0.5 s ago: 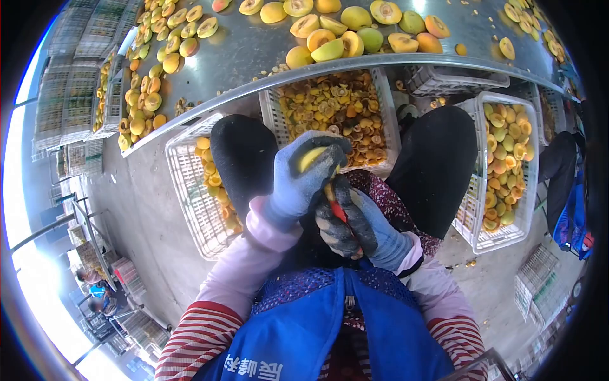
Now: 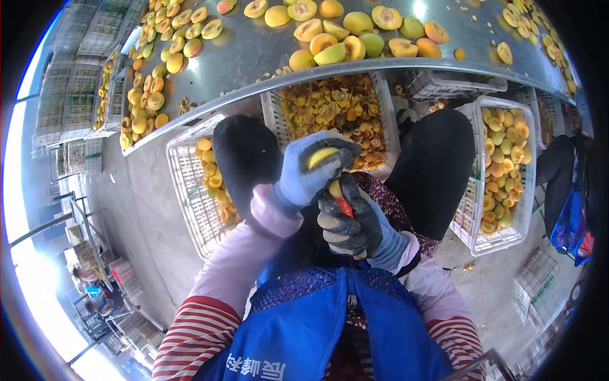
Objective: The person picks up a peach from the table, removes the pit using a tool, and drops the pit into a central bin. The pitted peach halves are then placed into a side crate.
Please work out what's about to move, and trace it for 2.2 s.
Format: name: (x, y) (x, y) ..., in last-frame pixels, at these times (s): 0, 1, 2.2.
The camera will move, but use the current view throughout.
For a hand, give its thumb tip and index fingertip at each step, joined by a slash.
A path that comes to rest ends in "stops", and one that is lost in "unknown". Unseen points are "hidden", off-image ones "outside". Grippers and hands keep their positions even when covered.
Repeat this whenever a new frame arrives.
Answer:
yellow peach half: (323, 156) (329, 172) hidden
red-handled pitting tool: (344, 206) (345, 206) (361, 161)
green-yellow peach half: (330, 53) (330, 53) (309, 41)
left hand: (343, 155)/(350, 149) (329, 149)/(348, 156) (317, 57)/(298, 42)
right hand: (346, 177)/(329, 210) (344, 177)/(339, 207) (370, 132)/(345, 152)

